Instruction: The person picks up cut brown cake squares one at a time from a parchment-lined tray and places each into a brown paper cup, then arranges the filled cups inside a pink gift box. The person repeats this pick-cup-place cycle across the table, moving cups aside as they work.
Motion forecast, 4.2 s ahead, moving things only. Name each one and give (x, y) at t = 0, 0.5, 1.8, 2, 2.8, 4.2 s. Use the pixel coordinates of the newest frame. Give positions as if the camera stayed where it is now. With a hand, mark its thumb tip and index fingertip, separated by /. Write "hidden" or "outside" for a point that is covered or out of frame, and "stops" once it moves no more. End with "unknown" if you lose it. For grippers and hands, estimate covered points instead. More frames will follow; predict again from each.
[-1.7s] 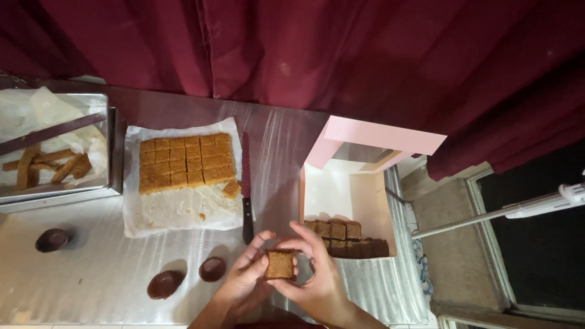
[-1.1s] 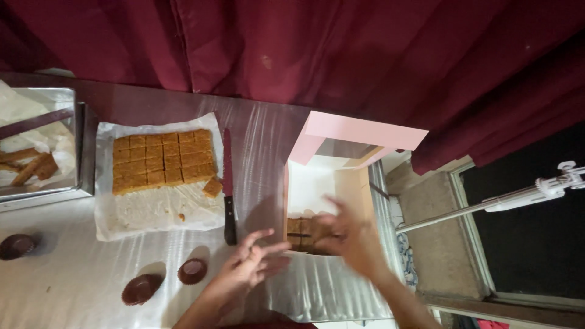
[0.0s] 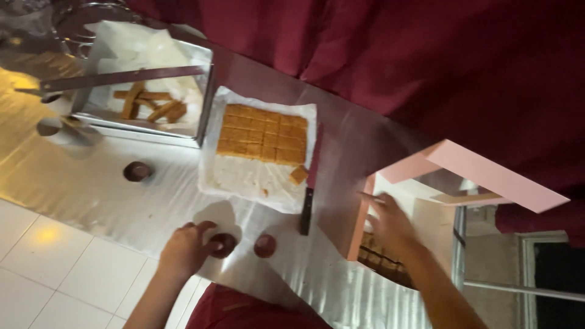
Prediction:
brown cake square: (299, 175) (294, 176) (340, 247) (344, 254) (350, 270) (375, 293)
brown paper cup: (222, 245) (226, 236) (325, 251) (329, 258) (338, 270) (370, 299)
left hand: (218, 246)/(213, 226) (214, 229)/(217, 223) (319, 233)/(330, 233) (322, 236)/(336, 237) (331, 262)/(334, 256) (362, 278)/(371, 274)
right hand: (365, 215)/(361, 192) (290, 190)/(290, 169) (340, 259)/(364, 234) (344, 268)/(365, 240) (349, 284)/(364, 256) (389, 304)/(376, 267)

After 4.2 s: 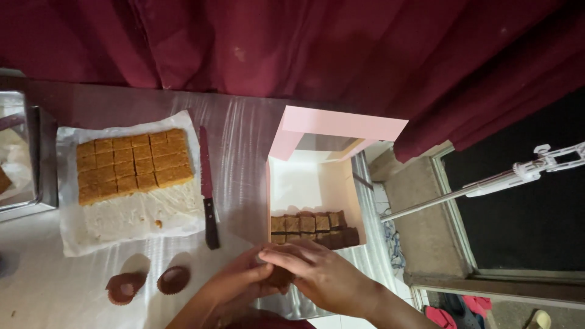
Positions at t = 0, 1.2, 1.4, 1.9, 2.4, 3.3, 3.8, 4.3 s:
brown cake square: (279, 274) (349, 212) (346, 216) (347, 220) (349, 223) stops
brown paper cup: (279, 281) (348, 216) (347, 219) (346, 225) (349, 227) hidden hidden hidden
left hand: (268, 264)/(285, 253) (255, 243)/(264, 236) (254, 244)/(262, 237) (256, 246)/(261, 240) (252, 246)/(257, 241) (291, 220)/(288, 223) (303, 223)/(304, 222) (301, 229)/(303, 222)
right hand: (295, 279)/(264, 252) (353, 209)/(348, 208) (349, 216)/(346, 212) (351, 228)/(346, 209) (353, 224)/(348, 213) (351, 220)/(332, 217) (350, 221)/(330, 217) (352, 227)/(324, 220)

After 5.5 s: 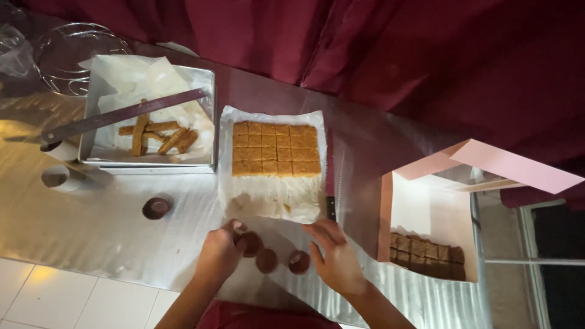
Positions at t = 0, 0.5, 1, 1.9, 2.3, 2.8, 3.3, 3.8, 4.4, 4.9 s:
stack of brown paper cups: (156, 208) (156, 208) (156, 208) (169, 212) (246, 222) (257, 235) (247, 234) (227, 228) (244, 226) (238, 222)
brown paper cup: (249, 244) (232, 238) (190, 227) (171, 218) stops
brown paper cup: (299, 262) (263, 262) (247, 252) stops
brown paper cup: hidden hidden (298, 263) (306, 251) hidden hidden hidden hidden hidden hidden
left hand: (243, 240)/(242, 228) (238, 249)/(243, 220) (195, 237)/(199, 215) (161, 207)/(162, 198) (249, 219)/(252, 205) (250, 241)/(264, 223) (243, 239)/(253, 224) (225, 230)/(234, 215) (248, 237)/(255, 217) (241, 229)/(247, 211)
right hand: (312, 243)/(304, 227) (258, 245)/(258, 219) (296, 266)/(289, 219) (316, 251)/(323, 219) (256, 246)/(247, 232) (259, 250)/(272, 233) (251, 245)/(268, 215) (267, 234)/(265, 225) (251, 237)/(259, 212) (275, 225)/(286, 202)

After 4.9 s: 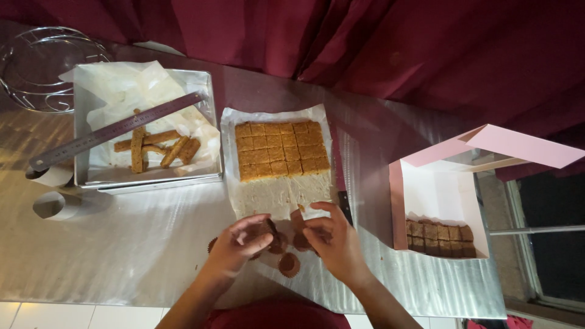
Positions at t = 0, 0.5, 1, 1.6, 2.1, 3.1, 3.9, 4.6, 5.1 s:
stack of brown paper cups: (266, 232) (277, 236) (276, 233) (286, 235) (277, 231) (286, 236) (289, 239) stops
left hand: (270, 240)/(270, 219) (279, 242)/(279, 223) (280, 240)/(281, 221) (288, 241)/(291, 221) (277, 237)/(279, 219) (290, 243)/(295, 222) (289, 247)/(293, 225) stops
right hand: (306, 232)/(313, 206) (294, 246)/(292, 234) (303, 244)/(310, 215) (299, 245)/(305, 218) (328, 233)/(335, 214) (311, 251)/(318, 225) (303, 253)/(313, 223) (322, 233)/(322, 224) (303, 249)/(315, 212)

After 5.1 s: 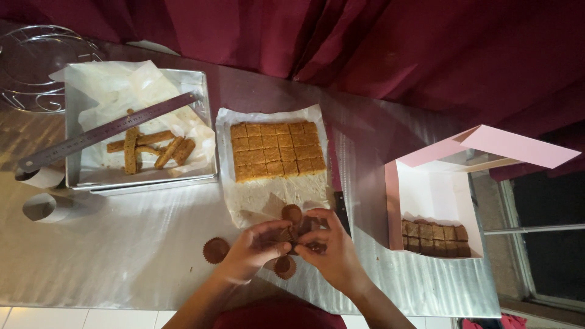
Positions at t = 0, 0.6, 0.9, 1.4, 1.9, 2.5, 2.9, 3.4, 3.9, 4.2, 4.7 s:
stack of brown paper cups: (286, 238) (278, 235) (283, 235) (276, 233) (275, 233) (274, 234) (269, 235) (278, 235) (272, 233) (278, 234) (276, 235)
brown paper cup: hidden hidden hidden (294, 229) (297, 195) stops
left hand: (288, 248)/(290, 225) (278, 241)/(281, 221) (282, 244)/(284, 222) (277, 240)/(280, 221) (275, 239)/(274, 220) (272, 239)/(275, 222) (268, 239)/(270, 220) (279, 242)/(282, 222) (269, 237)/(271, 219) (275, 241)/(276, 221) (277, 244)/(280, 222)
right hand: (298, 248)/(309, 212) (313, 235)/(324, 205) (300, 245)/(301, 227) (302, 237)/(314, 210) (297, 239)/(305, 214) (295, 243)/(307, 213) (304, 233)/(313, 210) (289, 247)/(302, 210) (302, 235)/(313, 202) (296, 238)/(304, 211) (287, 249)/(301, 205)

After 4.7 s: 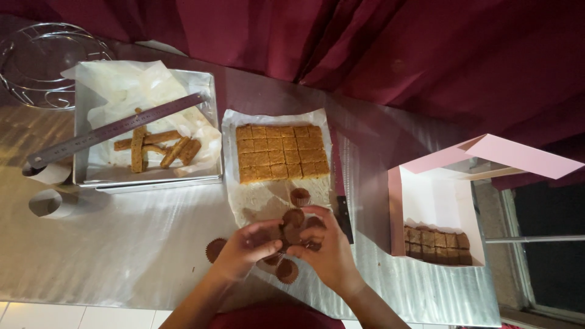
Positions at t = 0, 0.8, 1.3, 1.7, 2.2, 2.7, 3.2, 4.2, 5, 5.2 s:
left hand: (278, 245)/(281, 224) (278, 243)/(282, 222) (282, 242)/(285, 220) (275, 242)/(278, 222) (299, 253)/(296, 217) (277, 242)/(279, 216) (282, 246)/(282, 221) (280, 247)/(278, 223) stops
right hand: (288, 251)/(304, 207) (291, 249)/(299, 210) (292, 247)/(302, 211) (300, 241)/(310, 207) (305, 236)/(314, 206) (312, 238)/(327, 201) (299, 241)/(300, 227) (296, 241)/(298, 229) (309, 240)/(310, 226) (311, 234)/(311, 221)

